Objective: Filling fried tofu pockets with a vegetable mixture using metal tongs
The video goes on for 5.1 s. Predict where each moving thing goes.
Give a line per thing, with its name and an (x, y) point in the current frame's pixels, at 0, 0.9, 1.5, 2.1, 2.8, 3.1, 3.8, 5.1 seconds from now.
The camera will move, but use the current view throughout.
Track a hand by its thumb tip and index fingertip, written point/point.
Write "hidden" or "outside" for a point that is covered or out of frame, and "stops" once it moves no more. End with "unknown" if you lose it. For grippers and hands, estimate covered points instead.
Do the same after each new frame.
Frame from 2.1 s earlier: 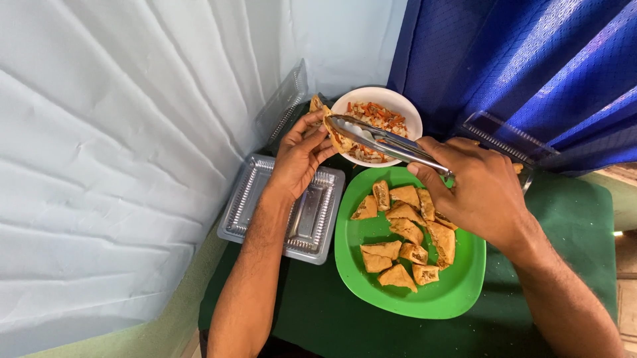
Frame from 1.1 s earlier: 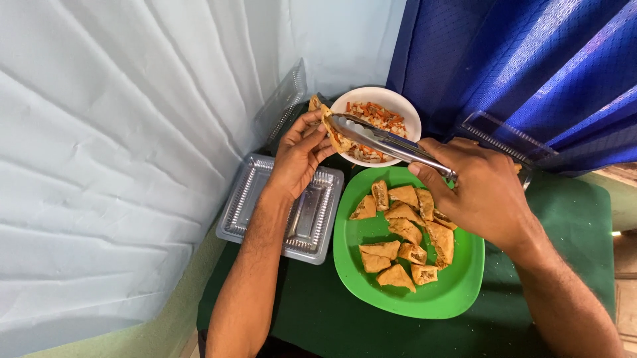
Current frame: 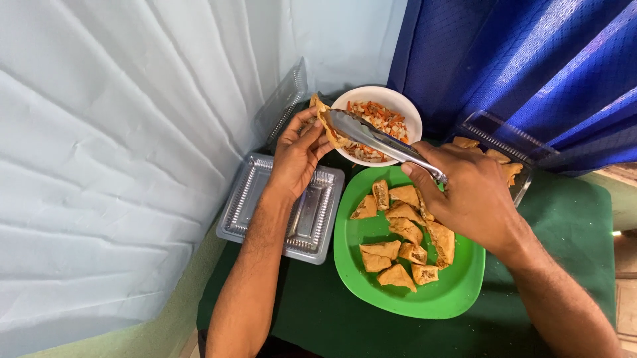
metal tongs: (386, 143) (382, 145) (376, 145) (397, 133) (409, 142) (406, 122) (383, 130) (386, 131)
fried tofu pocket: (327, 122) (324, 122) (324, 122) (323, 118) (315, 115) (319, 116) (323, 118) (324, 121)
left hand: (318, 124)/(322, 110) (318, 124)/(321, 112) (314, 121)/(313, 105) (310, 121)/(310, 109) (301, 119)/(302, 108) (303, 119)/(304, 109) (311, 122)/(312, 112) (312, 123)/(311, 109)
right hand: (416, 170)/(413, 141) (410, 171)/(414, 147) (402, 170)/(404, 153) (424, 166)/(426, 144) (414, 152)/(419, 135) (419, 141)/(429, 120) (412, 156)/(412, 134) (414, 156)/(410, 135)

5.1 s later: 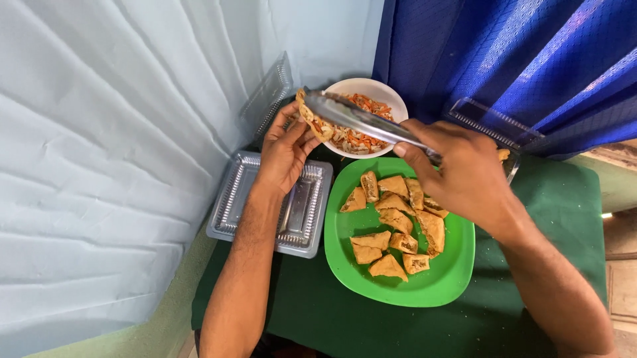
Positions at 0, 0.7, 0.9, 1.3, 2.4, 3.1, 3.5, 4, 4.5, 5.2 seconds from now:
metal tongs: (374, 124) (410, 119) (401, 132) (403, 136) (389, 133) (398, 111) (406, 107) (393, 127) (392, 117) (370, 125)
right hand: (403, 148)/(397, 127) (421, 134)/(431, 109) (414, 146)/(419, 124) (426, 155)/(427, 126) (397, 145)/(404, 126) (425, 131)/(425, 110) (420, 130)/(427, 101) (406, 142)/(411, 120) (414, 137)/(418, 113) (404, 148)/(403, 117)

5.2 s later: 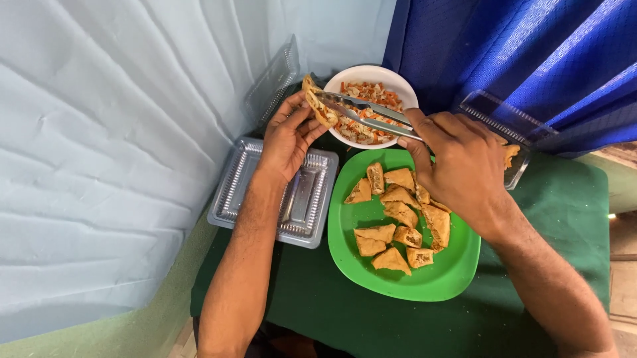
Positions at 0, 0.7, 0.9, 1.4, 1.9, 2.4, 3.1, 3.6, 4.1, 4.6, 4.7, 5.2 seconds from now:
metal tongs: (378, 116) (380, 120) (378, 120) (416, 110) (405, 111) (414, 110) (402, 107) (389, 116) (390, 122) (388, 125) (387, 122) (399, 120)
left hand: (305, 108)/(310, 93) (303, 106)/(307, 91) (306, 106)/(309, 93) (298, 107)/(302, 92) (298, 104)/(299, 93) (299, 108)/(303, 93) (301, 108)/(304, 92) (303, 109)/(305, 92) (301, 108)/(305, 92) (305, 109)/(308, 93) (304, 109)/(307, 93) (295, 103)/(295, 91)
right hand: (413, 141)/(412, 109) (412, 143)/(414, 112) (410, 144)/(411, 113) (437, 131)/(444, 100) (416, 122)/(423, 105) (436, 130)/(439, 102) (434, 131)/(432, 104) (422, 141)/(423, 111) (424, 142)/(423, 111) (418, 144)/(419, 115) (419, 142)/(421, 112) (412, 135)/(419, 111)

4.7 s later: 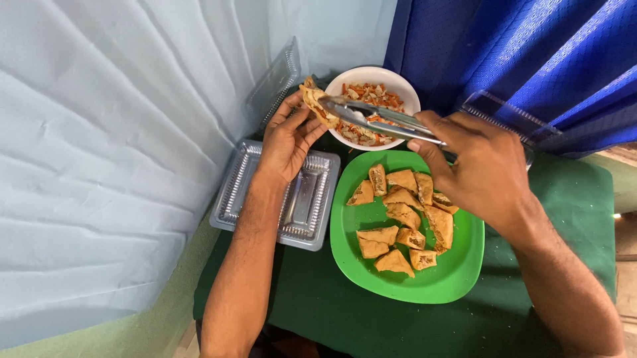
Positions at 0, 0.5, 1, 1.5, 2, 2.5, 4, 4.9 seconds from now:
metal tongs: (388, 121) (400, 119) (399, 117) (401, 106) (403, 98) (403, 99) (422, 107) (417, 97)
fried tofu pocket: (317, 103) (309, 100) (311, 100) (315, 101) (313, 102) (308, 97) (259, 58) (318, 88)
left hand: (304, 109)/(307, 93) (295, 103)/(296, 91) (297, 104)/(298, 92) (300, 110)/(304, 93) (300, 110)/(305, 96) (293, 103)/(295, 96) (252, 68)/(270, 59) (303, 94)/(309, 82)
right hand: (420, 142)/(422, 111) (413, 135)/(420, 111) (412, 129)/(421, 111) (436, 126)/(433, 97) (434, 130)/(446, 88) (417, 128)/(427, 97) (447, 125)/(448, 104) (442, 117)/(452, 93)

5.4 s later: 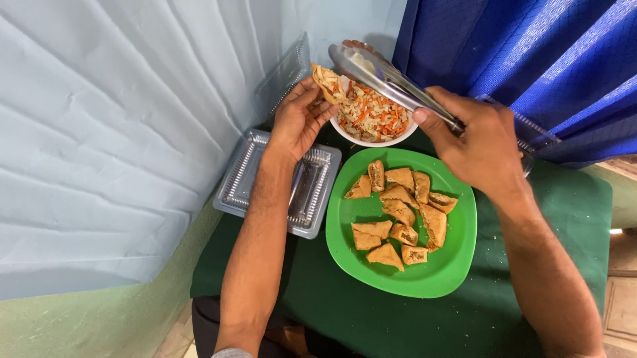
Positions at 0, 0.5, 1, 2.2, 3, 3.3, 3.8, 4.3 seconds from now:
metal tongs: (398, 87) (398, 104) (414, 92) (404, 106) (417, 95) (404, 102) (392, 107) (393, 107)
right hand: (421, 114)/(421, 88) (420, 124)/(419, 99) (434, 115)/(447, 83) (418, 127)/(426, 104) (444, 116)/(451, 84) (430, 124)/(435, 92) (413, 127)/(420, 101) (419, 130)/(427, 96)

